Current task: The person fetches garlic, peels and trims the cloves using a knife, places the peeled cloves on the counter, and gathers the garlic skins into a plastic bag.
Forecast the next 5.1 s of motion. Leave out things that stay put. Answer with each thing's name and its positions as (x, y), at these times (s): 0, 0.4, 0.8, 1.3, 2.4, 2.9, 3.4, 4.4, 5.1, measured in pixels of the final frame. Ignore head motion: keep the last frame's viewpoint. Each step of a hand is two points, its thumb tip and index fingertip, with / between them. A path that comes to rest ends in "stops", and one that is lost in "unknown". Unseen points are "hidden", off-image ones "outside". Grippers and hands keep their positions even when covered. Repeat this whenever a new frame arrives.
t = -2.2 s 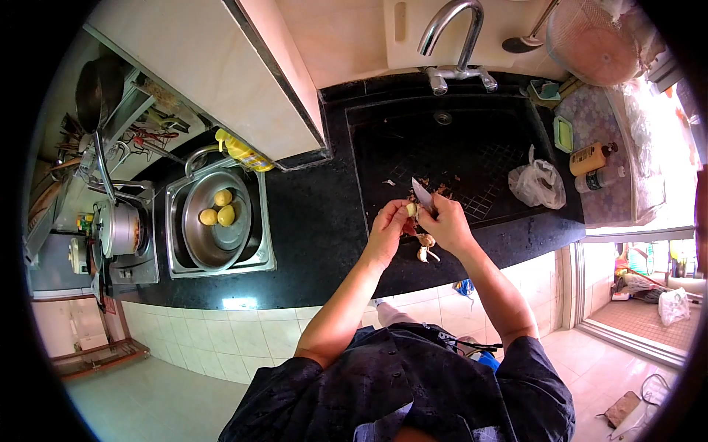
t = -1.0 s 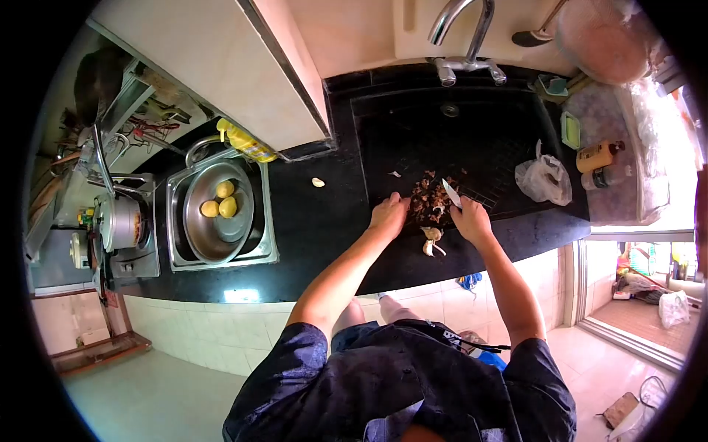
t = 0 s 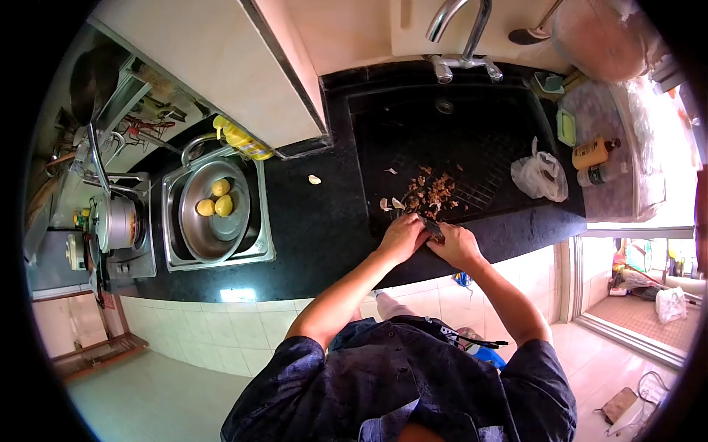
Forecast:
small paring knife: (433, 228) (441, 229) (444, 213) (453, 194) (384, 225) hidden hidden (437, 206) (436, 210)
garlic bulb remnant with dry stem: hidden hidden (438, 229) (427, 242) stops
left hand: (424, 233)/(425, 224) (430, 230)/(429, 224) (435, 237)/(436, 216) (415, 220)/(413, 206) (131, 274)/(129, 273) (127, 267)/(127, 266) (123, 261)/(125, 267) (420, 221)/(422, 207) (427, 220)/(435, 223)
right hand: (431, 241)/(443, 236) (445, 239)/(449, 232) (447, 226)/(452, 223) (452, 211)/(456, 211) (378, 238)/(386, 223) (345, 261)/(358, 257) (337, 255)/(351, 255) (428, 225)/(439, 219) (431, 229)/(441, 231)

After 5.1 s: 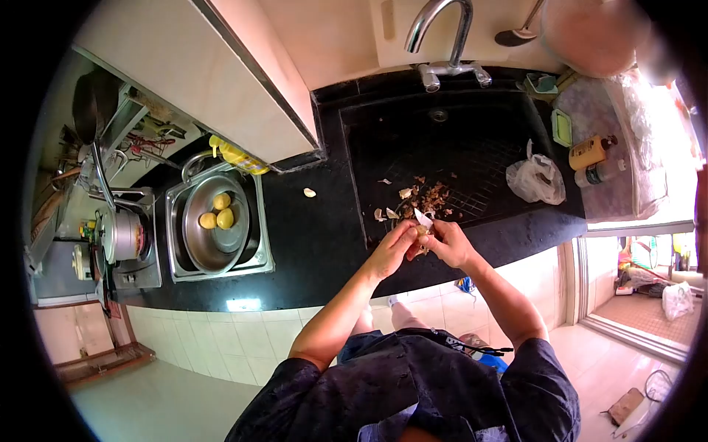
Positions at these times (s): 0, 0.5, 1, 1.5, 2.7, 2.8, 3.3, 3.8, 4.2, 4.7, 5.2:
small paring knife: (425, 220) (421, 219) (430, 210) (424, 208) (424, 202) (425, 199) (422, 197) (418, 205) (417, 207) (412, 225) (425, 207)
plump garlic clove: (421, 230) (417, 231) (425, 221) (411, 213) (412, 212) (413, 212) (414, 205) (402, 207) (408, 215) (403, 208) (413, 214)
left hand: (416, 230)/(425, 233) (415, 223)/(424, 229) (425, 217)/(432, 224) (405, 206)/(415, 211) (412, 209)/(422, 207) (413, 209)/(424, 206) (416, 208)/(420, 205) (394, 202)/(404, 204) (405, 206)/(416, 210) (395, 199)/(403, 200) (407, 209)/(418, 210)
right hand: (420, 239)/(431, 240) (418, 228)/(419, 238) (430, 221)/(432, 229) (422, 219)/(434, 221) (420, 213)/(425, 218) (420, 211)/(429, 216) (421, 207)/(433, 213) (418, 220)/(432, 219) (413, 216)/(428, 215) (415, 228)/(429, 225) (419, 221)/(435, 219)

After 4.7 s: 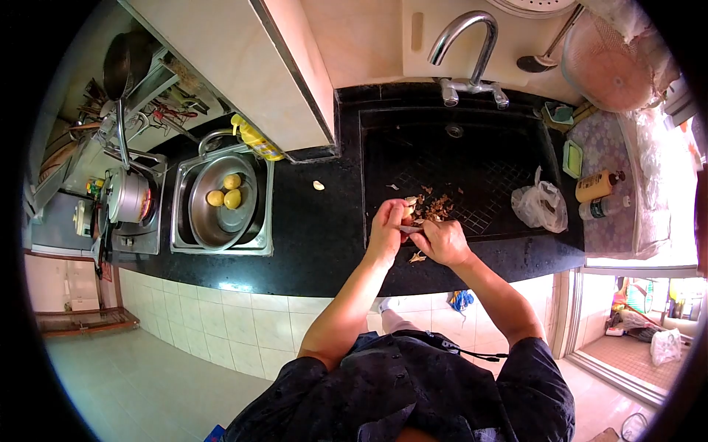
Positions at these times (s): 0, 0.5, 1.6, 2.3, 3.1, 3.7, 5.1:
small paring knife: (412, 229) (426, 212) (419, 222) (419, 209) (412, 227) (420, 213) (421, 212)
left hand: (399, 201)/(407, 204) (410, 211)/(420, 214) (414, 210)/(420, 222) (406, 204)/(415, 213) (400, 206)/(407, 209) (401, 212)/(412, 201) (409, 216)/(414, 206)

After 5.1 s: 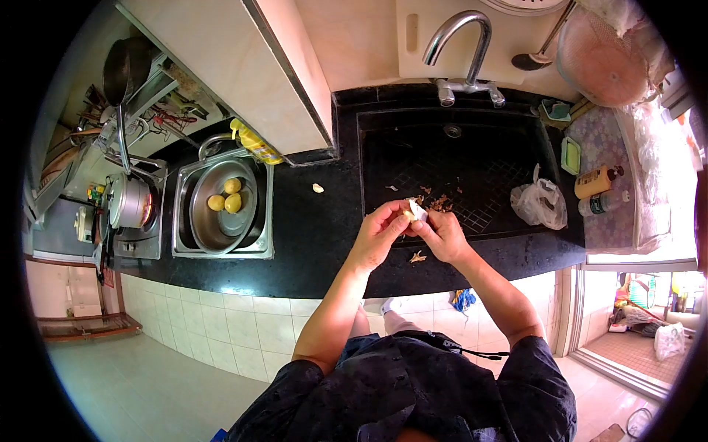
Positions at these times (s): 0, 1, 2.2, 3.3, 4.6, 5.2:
small paring knife: (419, 211) (423, 209) (423, 208) (431, 208) (408, 206) (387, 214)
plump garlic clove: (410, 215) (414, 214) (414, 225) (408, 220) (380, 214) (374, 217)
left hand: (407, 215)/(412, 206) (409, 214)/(416, 204) (406, 223)/(420, 215) (410, 221)/(410, 212) (375, 218)/(378, 215) (371, 219)/(372, 218)
right hand: (412, 224)/(422, 230) (417, 219)/(431, 225) (420, 216)/(432, 223) (424, 219)/(437, 226) (404, 218)/(416, 217) (384, 221)/(397, 231)

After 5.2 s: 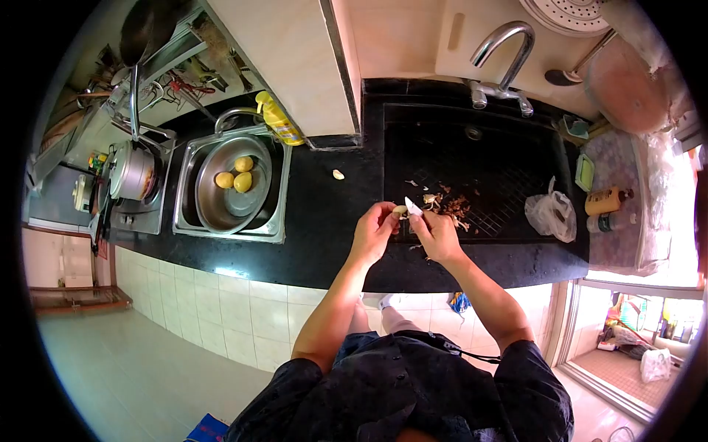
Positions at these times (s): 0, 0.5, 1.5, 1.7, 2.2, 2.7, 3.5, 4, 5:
small paring knife: (415, 209) (420, 207) hidden hidden hidden hidden (428, 226) (467, 209) (467, 211)
plump garlic clove: (399, 210) (350, 197) stops
round stove knob: (128, 220) (128, 220) (123, 218) (126, 218) (126, 217) (126, 218) (113, 213) hidden hidden
left hand: (398, 212)/(398, 211) (349, 196)/(343, 200) (127, 214)/(122, 218) (128, 214)/(125, 218) (133, 217)/(132, 219) (131, 219)/(131, 218) (195, 221)/(199, 220) (432, 257)/(439, 243) (429, 204)/(430, 200)
right hand: (413, 215)/(422, 227) (418, 216)/(431, 215) (385, 243)/(396, 242) (371, 240)/(380, 240) (349, 232)/(357, 233) (350, 243)/(359, 246) (420, 233)/(431, 233) (466, 219)/(472, 217) (464, 221)/(471, 219)

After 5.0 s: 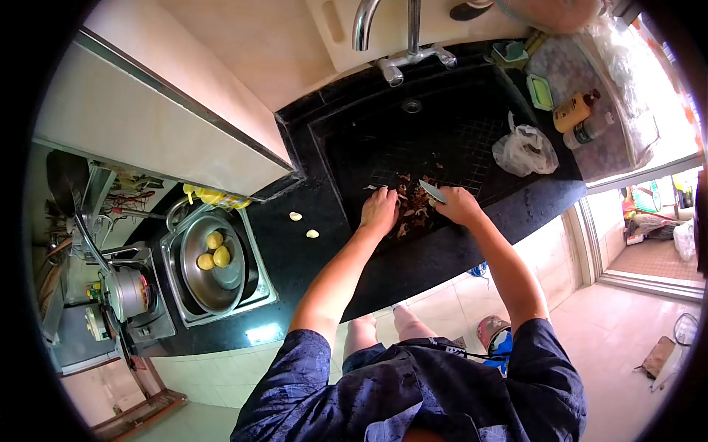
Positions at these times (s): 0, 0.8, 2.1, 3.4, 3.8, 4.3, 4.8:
small paring knife: (434, 192) (428, 198) (403, 212) (398, 207) (396, 210) (400, 206) (397, 217)
small garlic clove: hidden (406, 212) (394, 224) (390, 217) (392, 218) (390, 215) (392, 232)
left hand: (394, 203)/(392, 198) (409, 215)/(411, 213) (393, 234)/(398, 221) (382, 207)/(398, 213) (390, 208)/(403, 214) (377, 212)/(386, 210) (381, 229)/(397, 226)
right hand: (435, 204)/(442, 197) (427, 211)/(441, 211) (398, 229)/(408, 227) (398, 222)/(410, 217) (400, 219)/(416, 219) (399, 221)/(416, 219) (392, 237)/(412, 228)

